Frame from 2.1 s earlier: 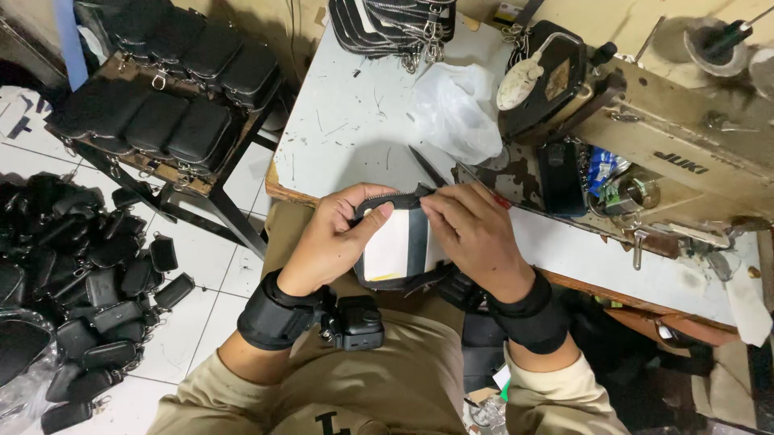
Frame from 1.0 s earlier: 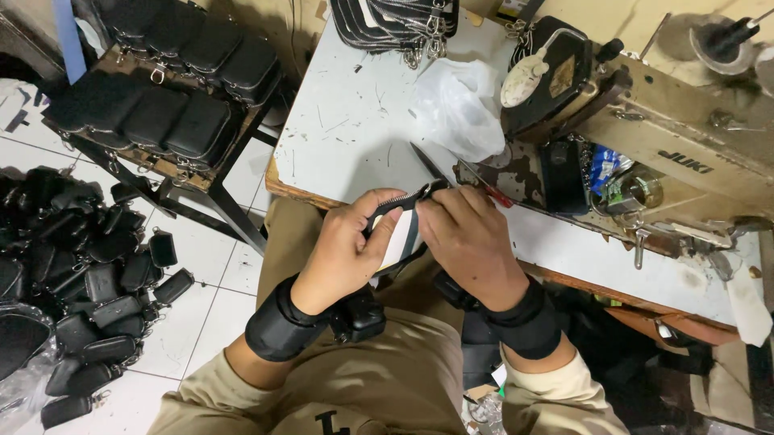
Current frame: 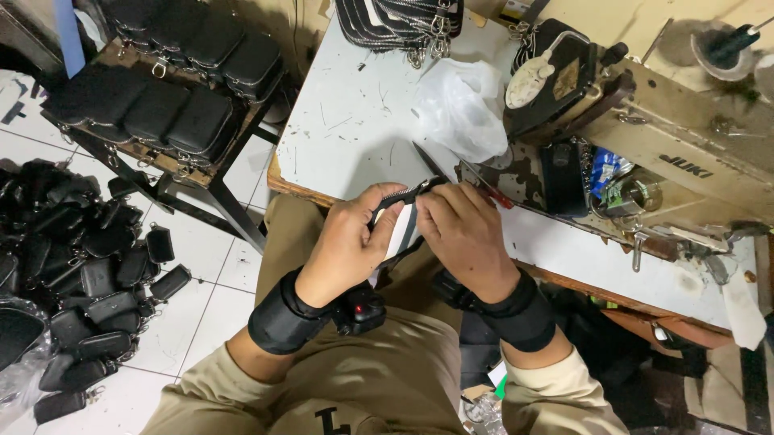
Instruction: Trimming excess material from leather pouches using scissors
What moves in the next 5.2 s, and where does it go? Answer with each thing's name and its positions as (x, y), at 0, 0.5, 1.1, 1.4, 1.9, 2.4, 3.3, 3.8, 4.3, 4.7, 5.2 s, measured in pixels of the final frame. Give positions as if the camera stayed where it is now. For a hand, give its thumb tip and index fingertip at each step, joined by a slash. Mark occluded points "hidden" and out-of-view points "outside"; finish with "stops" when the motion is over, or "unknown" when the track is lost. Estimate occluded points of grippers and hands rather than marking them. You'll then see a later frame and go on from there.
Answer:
black leather zipper pouch with white backing: (403, 227) (403, 233) (405, 238) (407, 239) (412, 243) (425, 215) (433, 255) (425, 250) (425, 251) (425, 253) (426, 242)
left hand: (396, 209)/(405, 195) (391, 208)/(400, 194) (390, 203)/(401, 187) (393, 204)/(403, 187) (393, 200)/(402, 186) (431, 209)/(447, 198) (420, 203)/(424, 202) (434, 209)/(435, 192) (433, 220)/(435, 196) (419, 228)/(430, 193) (417, 236)/(426, 218)
right hand: (421, 201)/(422, 202) (424, 209)/(427, 210) (427, 206)/(423, 197) (429, 210)/(423, 172) (450, 198)/(454, 190) (452, 200)/(449, 190) (463, 207)/(463, 197) (441, 217)/(444, 187) (442, 211)/(442, 199) (444, 217)/(439, 205) (451, 211)/(453, 194)

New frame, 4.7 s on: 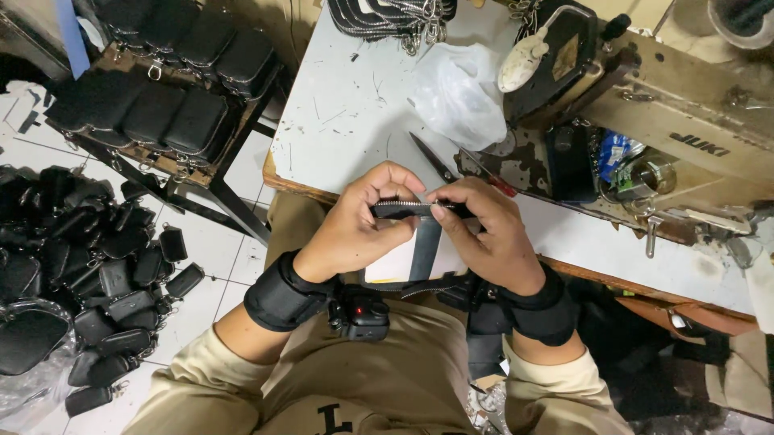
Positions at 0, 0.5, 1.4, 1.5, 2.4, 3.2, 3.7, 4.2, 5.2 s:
black leather zipper pouch with white backing: (418, 247) (419, 235) (407, 221) (407, 220) (412, 217) (414, 214) (372, 157) (340, 157) (340, 156)
large scissors with reddish handles: (440, 167) (440, 167) (440, 167) (440, 167) (440, 167) (440, 167) (440, 167) (447, 184) (445, 234)
left hand: (412, 221)/(422, 184) (409, 230)/(418, 210) (406, 227)/(411, 232) (406, 224)/(408, 233) (409, 220)/(401, 235) (409, 213)/(409, 220) (382, 204)/(401, 188) (356, 213)/(368, 202) (358, 209)/(365, 197)
right hand: (436, 208)/(431, 197) (444, 202)/(446, 184) (428, 201)/(429, 200) (424, 200)/(429, 200) (435, 193)/(430, 194) (445, 190)/(442, 186) (461, 192)/(466, 184) (462, 209)/(469, 191) (455, 264)/(449, 221)

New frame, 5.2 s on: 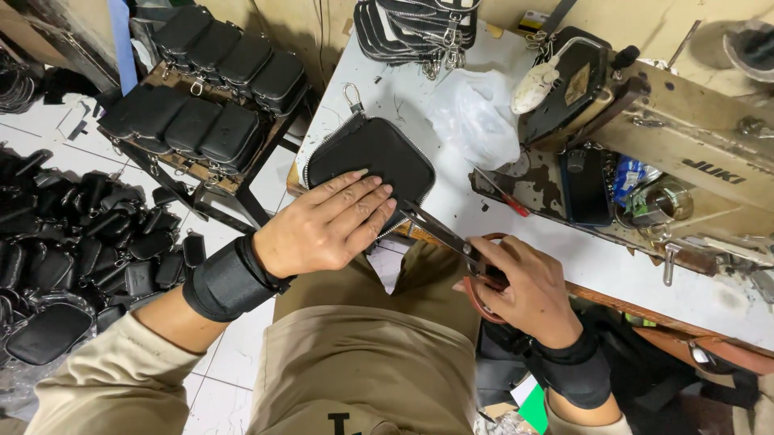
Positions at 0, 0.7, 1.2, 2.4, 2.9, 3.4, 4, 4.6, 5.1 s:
black leather zipper pouch with white backing: (370, 170) (374, 174) (364, 173) (397, 162) (396, 166) (395, 169) (381, 162) (380, 174) (387, 175)
large scissors with reddish handles: (463, 249) (462, 251) (476, 206) (466, 186) stops
left hand: (383, 220)/(390, 209) (381, 217)/(393, 212) (367, 214)/(382, 203) (413, 195)/(392, 152) (407, 198)/(398, 163) (399, 203)/(391, 165) (385, 198)/(370, 161) (394, 192)/(377, 151) (401, 194)/(399, 166)
right hand: (472, 281)/(468, 238) (466, 282)/(458, 242) (483, 235)/(491, 206) (431, 218)/(449, 209) (436, 219)/(430, 215) (450, 217)/(445, 213) (448, 218)/(443, 197) (439, 218)/(445, 179) (402, 249)/(402, 212)

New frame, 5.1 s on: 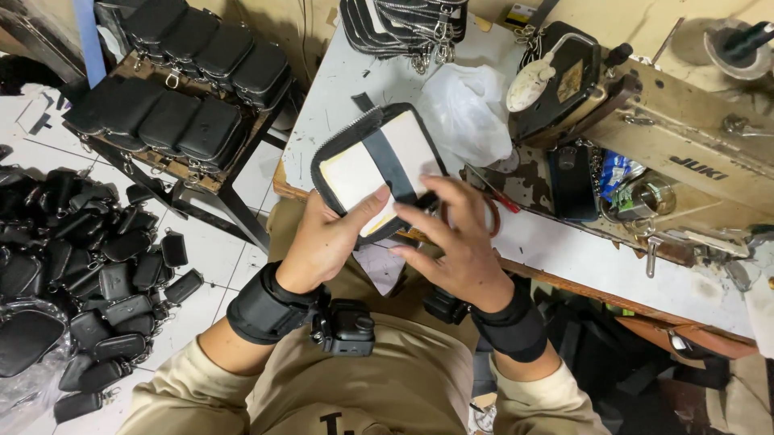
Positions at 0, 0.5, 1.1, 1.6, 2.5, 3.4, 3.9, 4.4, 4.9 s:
left hand: (394, 192)/(391, 162) (395, 178)/(390, 149) (397, 190)/(396, 165) (390, 182)/(392, 165) (387, 182)/(391, 166) (383, 180)/(383, 158) (382, 181)/(384, 164) (382, 181)/(384, 165) (373, 182)/(376, 165)
right hand: (394, 247)/(394, 209) (437, 215)/(419, 216) (411, 218)/(410, 210) (412, 213)/(412, 214) (417, 212)/(414, 211) stops

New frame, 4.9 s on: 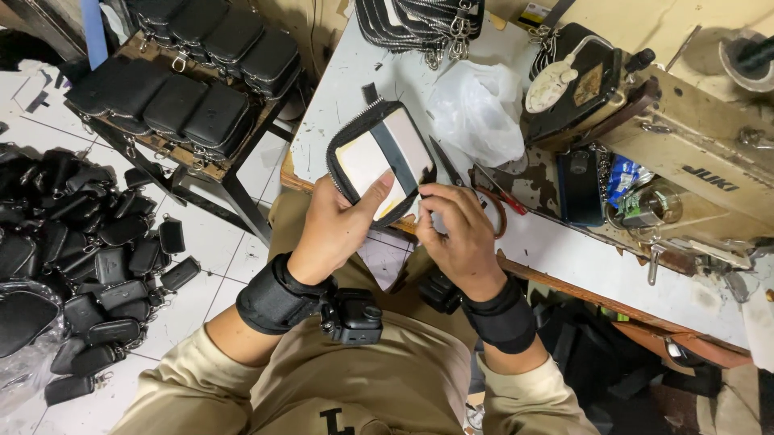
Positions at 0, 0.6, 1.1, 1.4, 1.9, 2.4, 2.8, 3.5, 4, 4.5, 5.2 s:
black leather zipper pouch with white backing: (382, 163) (381, 163) (382, 164) (383, 165) (384, 165) (370, 153) (365, 148) (367, 144) (373, 146) (383, 140) (397, 163)
large scissors with reddish handles: (457, 180) (457, 180) (457, 180) (457, 180) (457, 180) (457, 180) (467, 197) (462, 245) (462, 241) (489, 235) (504, 237)
left hand: (385, 178)/(388, 161) (386, 179)/(386, 162) (382, 181)/(387, 170) (379, 184)/(380, 173) (380, 189)/(382, 177) (376, 169)/(328, 199) (373, 158)/(365, 139) (366, 163)/(358, 150) (382, 164)/(376, 144) (380, 173)/(375, 146) (393, 191)/(393, 154)
right hand: (424, 205)/(423, 204) (414, 205)/(412, 204) (416, 205)/(416, 201) (436, 203)/(437, 201) (432, 209)/(427, 210) (482, 216)/(499, 197) (466, 227)/(472, 195) (426, 269)/(443, 236) (422, 264)/(438, 232) (439, 262)/(458, 230) (454, 257)/(473, 229)

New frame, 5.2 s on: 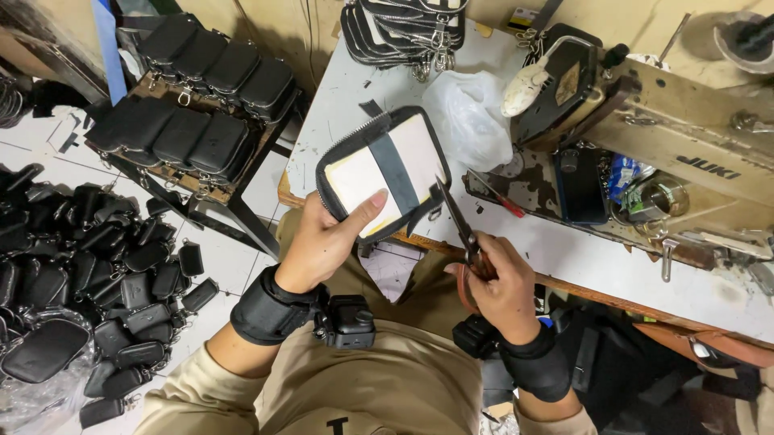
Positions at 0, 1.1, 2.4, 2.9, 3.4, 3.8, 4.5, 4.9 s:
black leather zipper pouch with white backing: (383, 174) (421, 220) (402, 240) (400, 244) (403, 244) (391, 225) (355, 140) (355, 140)
large scissors with reddish handles: (468, 239) (493, 212) (472, 260) (473, 254) (477, 251) (500, 232) (479, 198) (484, 193)
left hand: (380, 201)/(379, 165) (381, 200)/(406, 196) (375, 185)/(373, 204) (378, 189)/(375, 204) (383, 190)/(379, 203) (356, 174)/(354, 186) (364, 32)/(344, 35) outside
right hand: (455, 262)/(472, 234) (464, 249)/(465, 244) (464, 285)/(476, 253) (457, 278)/(473, 250) (456, 277)/(477, 250) (482, 251)/(496, 232) (473, 236)/(481, 214) (466, 241)/(476, 209)

